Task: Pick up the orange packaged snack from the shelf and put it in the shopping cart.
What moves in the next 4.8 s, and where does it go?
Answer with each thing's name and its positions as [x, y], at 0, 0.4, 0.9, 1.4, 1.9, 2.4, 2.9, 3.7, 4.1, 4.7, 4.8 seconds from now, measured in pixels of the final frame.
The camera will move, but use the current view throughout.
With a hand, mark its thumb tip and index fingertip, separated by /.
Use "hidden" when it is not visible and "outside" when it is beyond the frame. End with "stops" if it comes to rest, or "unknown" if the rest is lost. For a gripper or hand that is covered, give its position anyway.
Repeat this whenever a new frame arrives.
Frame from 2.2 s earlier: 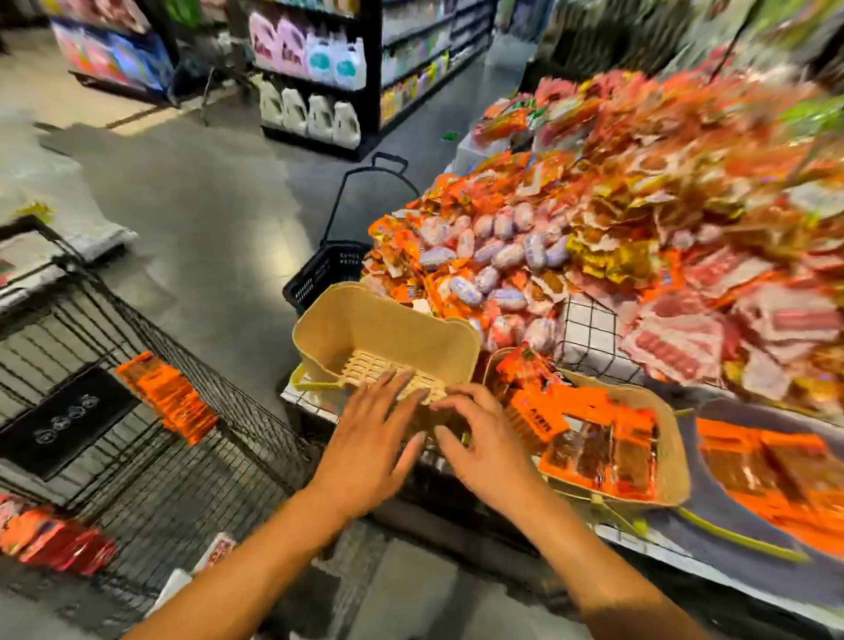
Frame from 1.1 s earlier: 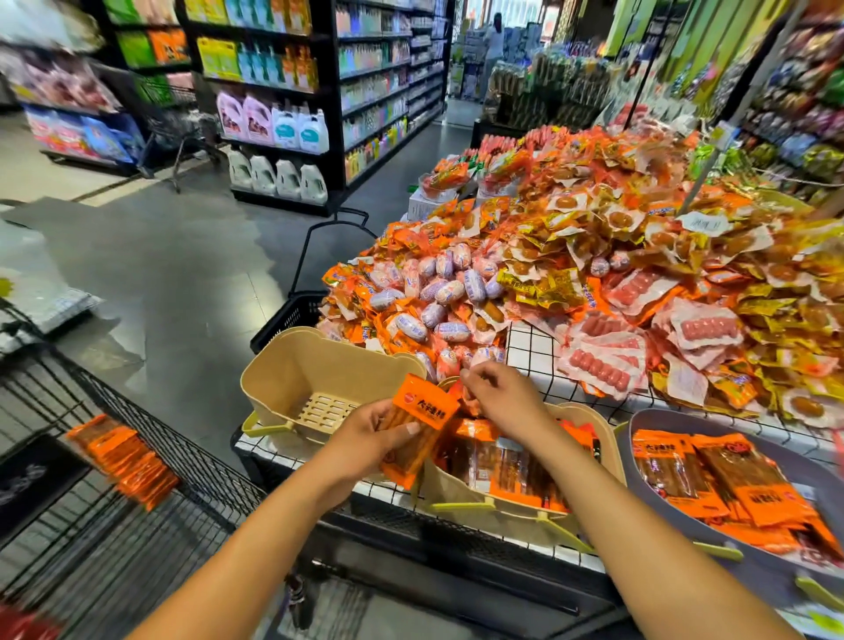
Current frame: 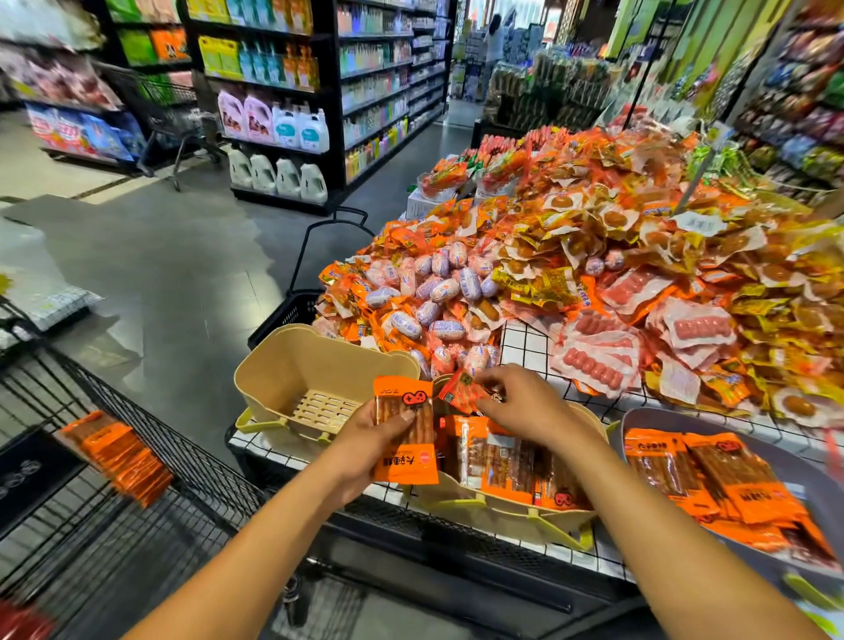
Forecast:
bunch of orange snack packets: [405, 430] [408, 436] [447, 419] [453, 435] [444, 434] [234, 483] outside outside [4, 441] [84, 418] [83, 416]
orange snack packet: [561, 482] [561, 482] [561, 482] [552, 454] [564, 412] [315, 400] [46, 458] [45, 421] [26, 409] hidden hidden
left hand: [414, 416]/[415, 405] [416, 420]/[418, 410] [424, 378]/[466, 402] [455, 417]/[457, 409] [443, 420]/[446, 410] [229, 466]/[236, 456] outside outside outside [71, 411]/[68, 418] [60, 410]/[61, 419]
right hand: [474, 401]/[475, 377] [499, 423]/[499, 390] [444, 455]/[431, 419] [536, 453]/[574, 432] [568, 396]/[557, 388] [321, 393]/[309, 386] [66, 456]/[69, 447] [65, 433]/[71, 426] [82, 400]/[80, 381] [108, 386]/[109, 382] [107, 386]/[109, 383]

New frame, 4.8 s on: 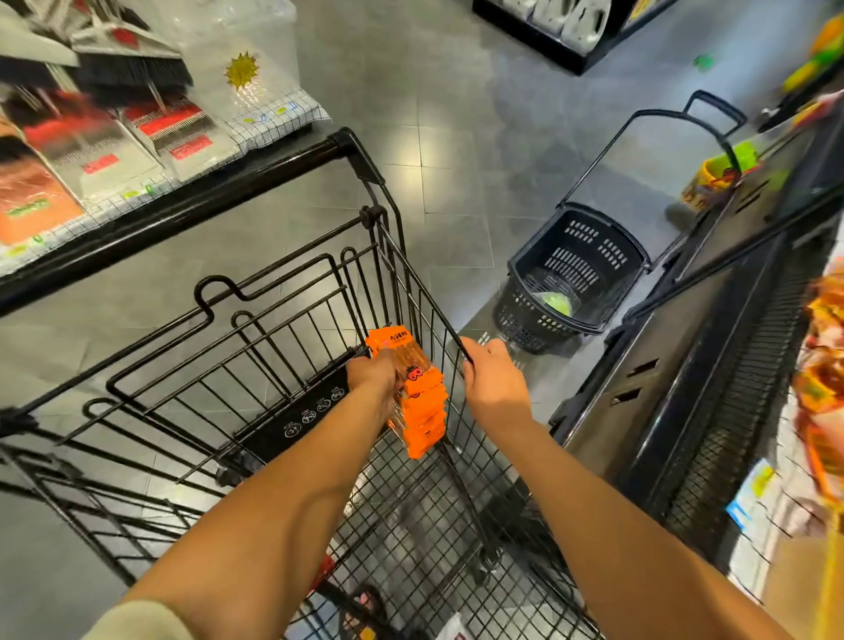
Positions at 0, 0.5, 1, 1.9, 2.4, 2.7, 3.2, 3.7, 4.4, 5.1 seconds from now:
left hand: [388, 348]/[387, 360] [401, 428]/[400, 417] outside outside outside outside outside outside outside outside
right hand: [472, 362]/[466, 350] [488, 473]/[486, 435] outside outside outside outside outside outside outside outside

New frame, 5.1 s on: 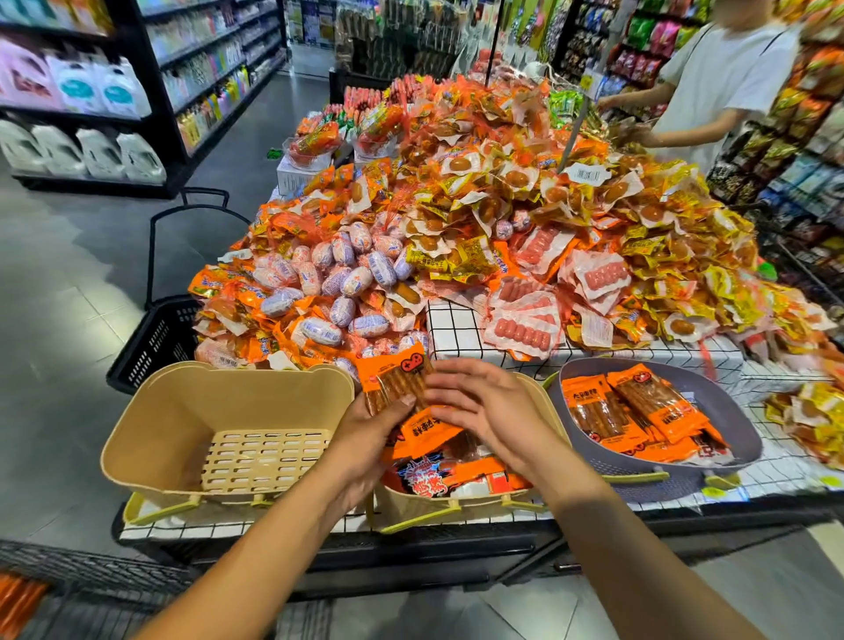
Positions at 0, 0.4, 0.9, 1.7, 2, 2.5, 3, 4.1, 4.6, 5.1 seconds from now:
bunch of orange snack packets: [406, 399] [391, 404] [342, 451] outside outside outside outside outside stops
orange snack packet: [471, 429] [472, 429] [455, 416] outside outside outside outside outside stops
left hand: [411, 398]/[411, 387] [388, 402]/[387, 391] [332, 454]/[336, 433] outside outside outside outside outside outside outside
right hand: [464, 379]/[448, 371] [507, 433]/[511, 416] [473, 401]/[451, 390] outside outside outside outside outside outside outside

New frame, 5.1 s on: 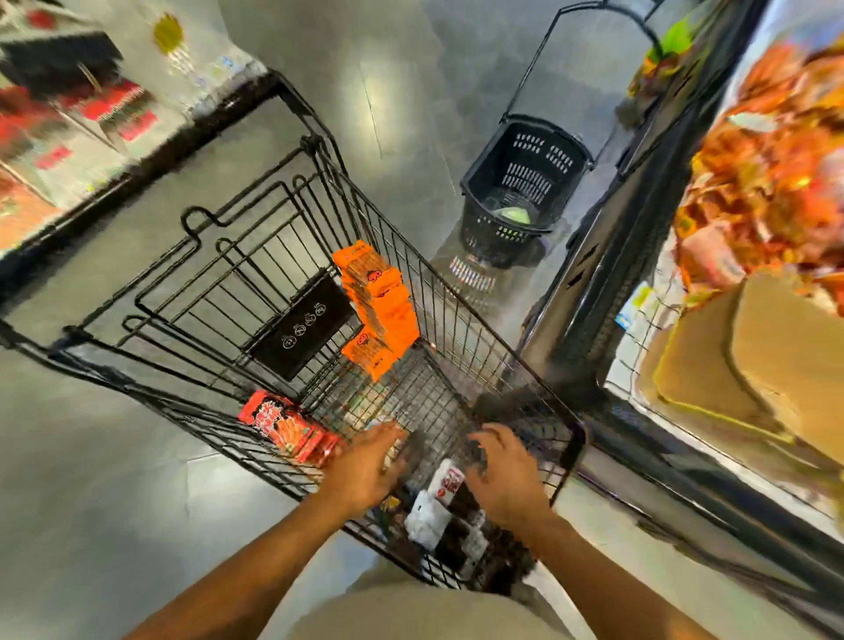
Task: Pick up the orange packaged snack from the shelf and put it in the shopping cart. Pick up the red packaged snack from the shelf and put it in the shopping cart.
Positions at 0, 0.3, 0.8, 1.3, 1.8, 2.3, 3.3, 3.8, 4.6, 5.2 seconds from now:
orange snack packet: hidden hidden outside outside outside outside outside outside outside [514, 498]
bunch of red snack packets: hidden hidden hidden hidden hidden hidden outside outside outside [592, 448]
left hand: [401, 461]/[400, 434] [465, 487]/[469, 453] [796, 586]/[790, 538] outside outside outside outside outside outside [505, 481]/[517, 470]
right hand: [466, 465]/[471, 434] [532, 515]/[536, 478] outside outside outside outside outside outside outside [579, 434]/[576, 412]

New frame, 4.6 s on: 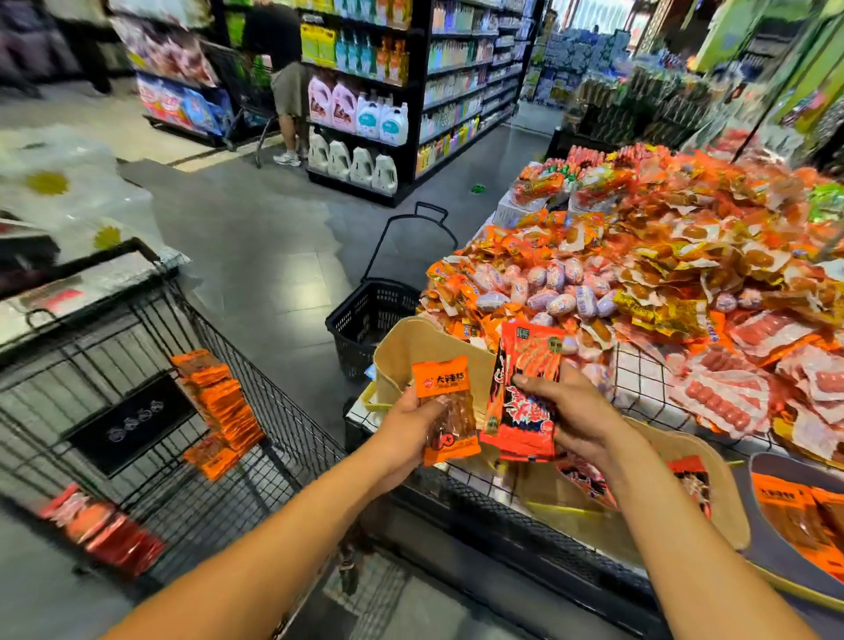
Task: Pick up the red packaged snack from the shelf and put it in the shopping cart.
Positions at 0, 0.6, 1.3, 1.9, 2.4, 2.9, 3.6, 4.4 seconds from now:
orange snack packet: [446, 409] [201, 440] [9, 539] [17, 553] [13, 523] [85, 450] [205, 454] [209, 455]
bunch of red snack packets: [524, 389] [243, 401] [135, 466] [67, 509] [39, 489] stops
left hand: [446, 398]/[459, 383] [186, 436]/[188, 421] outside outside outside [62, 445]/[58, 439] [34, 487]/[27, 467] [42, 491]/[46, 479]
right hand: [514, 384]/[514, 361] [242, 397]/[237, 381] [118, 473]/[130, 456] [53, 512]/[69, 500] [40, 459]/[42, 471] [107, 449]/[106, 449] [200, 463]/[201, 462] [191, 480]/[193, 478]

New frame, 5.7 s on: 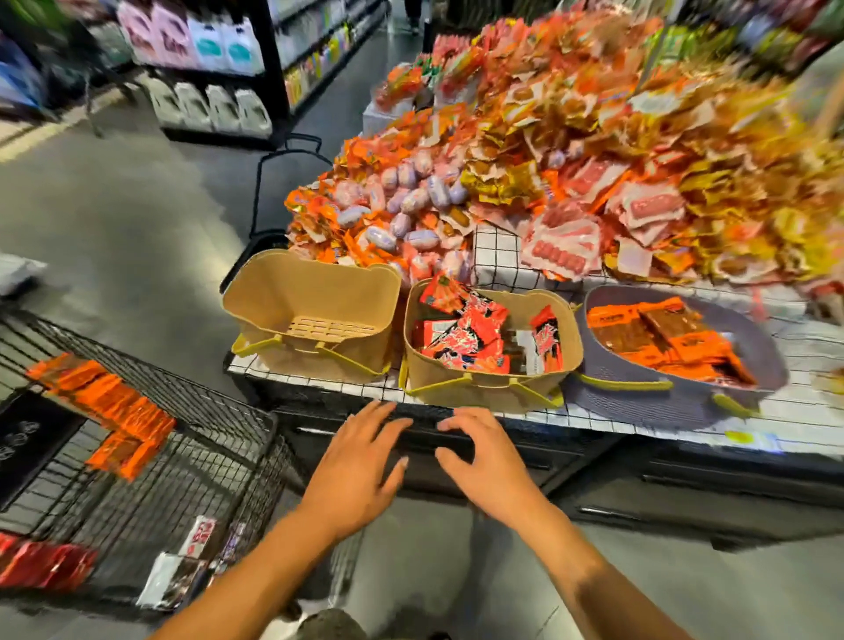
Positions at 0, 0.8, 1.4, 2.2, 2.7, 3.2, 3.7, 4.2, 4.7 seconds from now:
bunch of red snack packets: [450, 298] [450, 290] [415, 256] [426, 255] [392, 279] [419, 268] [401, 284] [380, 308] [328, 487]
red snack packet: hidden hidden hidden hidden hidden [465, 334] [452, 350] [479, 291] [404, 426]
left hand: [408, 457]/[409, 417] [446, 345]/[450, 332] [421, 263]/[424, 250] [404, 242]/[428, 248] [397, 268]/[394, 259] [400, 249]/[417, 255] [403, 269]/[405, 266] [384, 293]/[381, 289] [326, 479]/[321, 463]
right hand: [443, 448]/[440, 427] [462, 299]/[467, 277] [437, 265]/[435, 252] [444, 260]/[450, 250] [460, 359]/[455, 349] [438, 258]/[441, 253] [458, 370]/[456, 334] [480, 297]/[468, 291] [406, 435]/[390, 417]

